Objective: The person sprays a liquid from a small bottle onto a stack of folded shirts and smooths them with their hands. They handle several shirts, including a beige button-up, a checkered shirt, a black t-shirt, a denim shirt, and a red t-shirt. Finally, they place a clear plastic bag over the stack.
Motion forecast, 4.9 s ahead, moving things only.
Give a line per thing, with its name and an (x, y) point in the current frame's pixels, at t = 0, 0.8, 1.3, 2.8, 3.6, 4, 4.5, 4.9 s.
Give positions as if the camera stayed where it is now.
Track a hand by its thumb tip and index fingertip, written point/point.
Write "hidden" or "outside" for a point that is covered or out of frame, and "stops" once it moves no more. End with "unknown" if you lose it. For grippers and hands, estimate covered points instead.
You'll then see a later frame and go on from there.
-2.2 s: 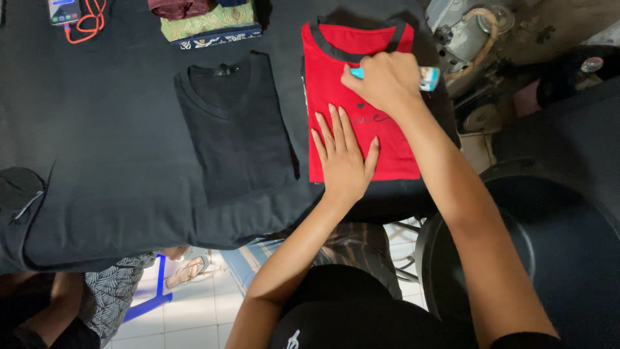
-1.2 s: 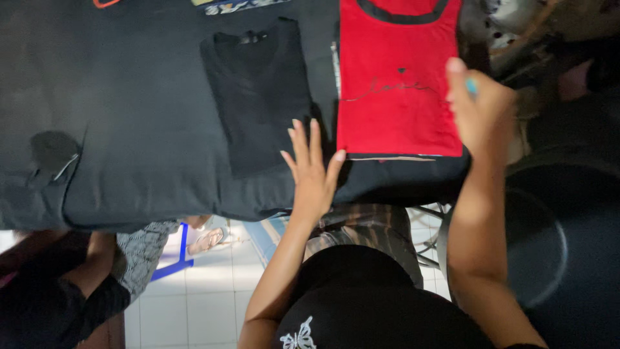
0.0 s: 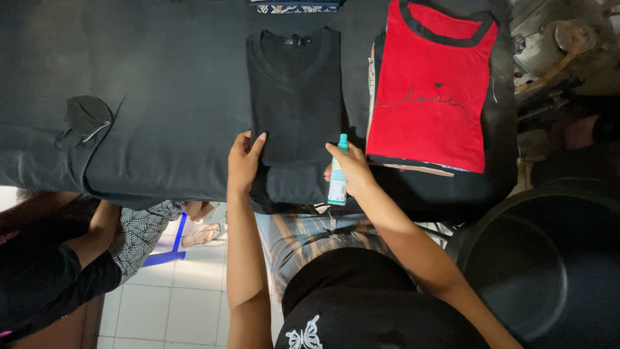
small teal spray bottle: (339, 173) (541, 89) (480, 179) (463, 134) (327, 143) (263, 108) (248, 85) (248, 85)
folded black V-neck t-shirt: (294, 114) (395, 71) (431, 84) (420, 90) stops
left hand: (262, 136)/(258, 134) (313, 5)/(302, 7) (379, 121)/(380, 109) (439, 126)/(424, 88) (296, 156)/(275, 135) (278, 156)/(258, 134) (286, 151)/(266, 128) (408, 98)/(407, 63)
right hand: (327, 143)/(332, 145) (545, 48)/(559, 42) (480, 141)/(485, 137) (455, 116)/(465, 108) (313, 144)/(323, 102) (254, 107)/(275, 80) (281, 88)/(290, 61) (430, 98)/(456, 66)

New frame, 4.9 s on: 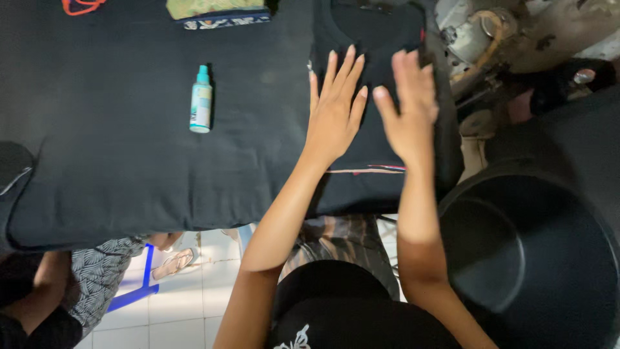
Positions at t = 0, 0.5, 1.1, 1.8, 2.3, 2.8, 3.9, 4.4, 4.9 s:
folded black V-neck t-shirt: (368, 87) (361, 90) (363, 81) (283, 83) (295, 88) (289, 96) (284, 112) stops
stack of folded shirts with red t-shirt: (366, 102) (364, 99) (364, 93) (286, 93) (298, 99) (293, 103) (290, 125) stops
left hand: (361, 94)/(354, 60) (326, 90)/(303, 97) (329, 81)/(317, 99) (247, 97)/(246, 104) (262, 134)/(247, 139) (265, 144)/(238, 140) (251, 47)/(244, 31) (249, 31)/(232, 11) (462, 15)/outside
right hand: (381, 91)/(401, 57) (394, 92)/(400, 96) (393, 80)/(399, 88) (319, 83)/(322, 80) (342, 128)/(345, 127) (348, 125)/(352, 131) (294, 40)/(300, 24) (299, 35)/(307, 16) (462, 5)/outside

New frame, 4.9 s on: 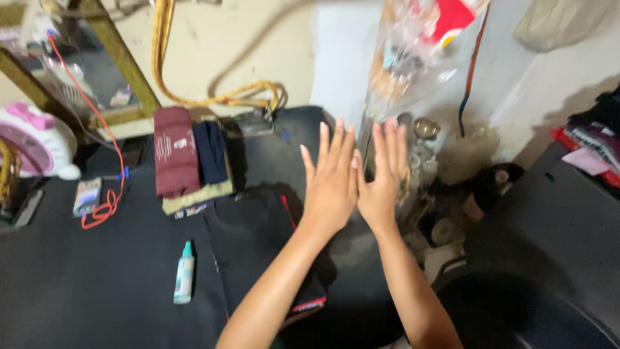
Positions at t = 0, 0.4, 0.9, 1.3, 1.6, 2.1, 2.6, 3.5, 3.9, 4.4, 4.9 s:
clear plastic bag: (412, 63) (412, 63) (412, 63) (412, 63) (412, 63) (445, 82) (425, 59) (395, 60) (394, 68) (358, 98) (275, 249)
left hand: (356, 159)/(348, 128) (388, 127)/(384, 92) (374, 139)/(368, 109) (380, 145)/(367, 112) (383, 149)/(362, 114) (404, 130)/(392, 79) (365, 95)/(370, 63) (363, 108)/(358, 77) (356, 100)/(347, 91) (302, 123)/(299, 111) (239, 250)/(246, 231)
right hand: (357, 154)/(376, 125) (377, 112)/(402, 76) (368, 127)/(395, 87) (371, 144)/(395, 111) (368, 156)/(389, 126) (390, 158)/(396, 138) (406, 84)/(447, 60) (399, 91)/(398, 72) (387, 89)/(388, 64) (361, 115)/(357, 98) (293, 234)/(304, 195)

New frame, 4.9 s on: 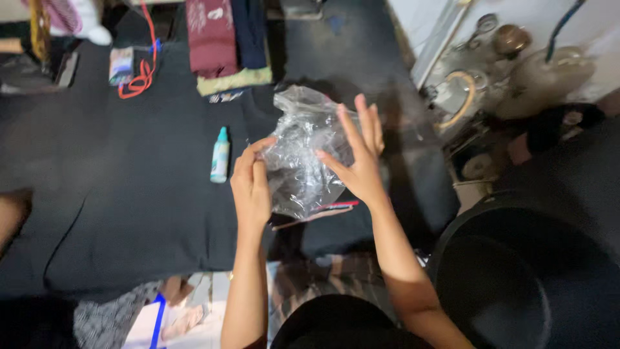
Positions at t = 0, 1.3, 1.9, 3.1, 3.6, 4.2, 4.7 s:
clear plastic bag: (308, 155) (280, 112) (293, 118) (285, 175) (314, 206) (318, 177) (313, 149)
left hand: (262, 159)/(271, 141) (274, 168)/(271, 149) (279, 166)/(276, 148) (249, 199)/(261, 169) (283, 207)/(268, 197) (252, 197)/(248, 196) (243, 188)/(249, 185)
right hand: (320, 153)/(340, 112) (304, 166)/(314, 139) (310, 164)/(321, 138) (339, 213)/(333, 203) (386, 187)/(378, 175) (402, 172)/(404, 158) (357, 200)/(371, 163)

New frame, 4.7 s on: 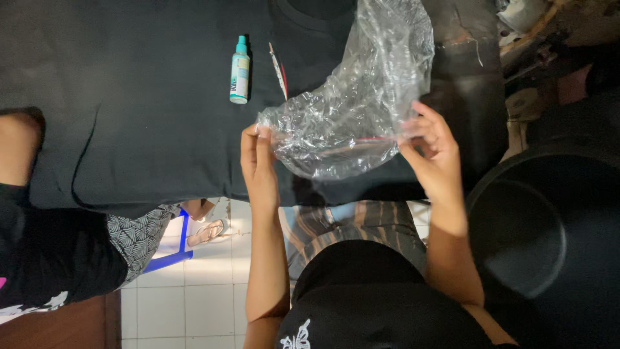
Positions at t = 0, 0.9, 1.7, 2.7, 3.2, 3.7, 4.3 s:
clear plastic bag: (358, 107) (369, 138) (381, 135) (362, 155) (361, 158) (355, 149) (344, 123)
left hand: (262, 131)/(268, 127) (303, 150)/(304, 144) (308, 156)/(314, 148) (228, 111)/(240, 108) (224, 116)/(239, 107) (224, 114)/(228, 107) (211, 94)/(216, 97)
right hand: (391, 146)/(413, 100) (388, 126)/(392, 116) (392, 130)/(428, 96) (579, 96)/(471, 102) (496, 94)/(502, 88) (479, 100)/(486, 81) (485, 33)/(489, 21)

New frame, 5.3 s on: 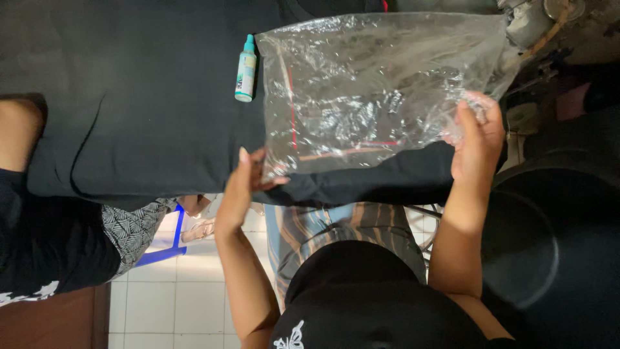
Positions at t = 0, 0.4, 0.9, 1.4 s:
clear plastic bag: (378, 89) (370, 91) (369, 97) (365, 100)
left hand: (239, 148)/(270, 149) (252, 141)/(265, 141) (251, 149)/(258, 141) (250, 158)/(254, 150)
right hand: (463, 107)/(469, 97) (486, 118)/(475, 118) (473, 131)/(477, 126) (479, 135)/(478, 137)

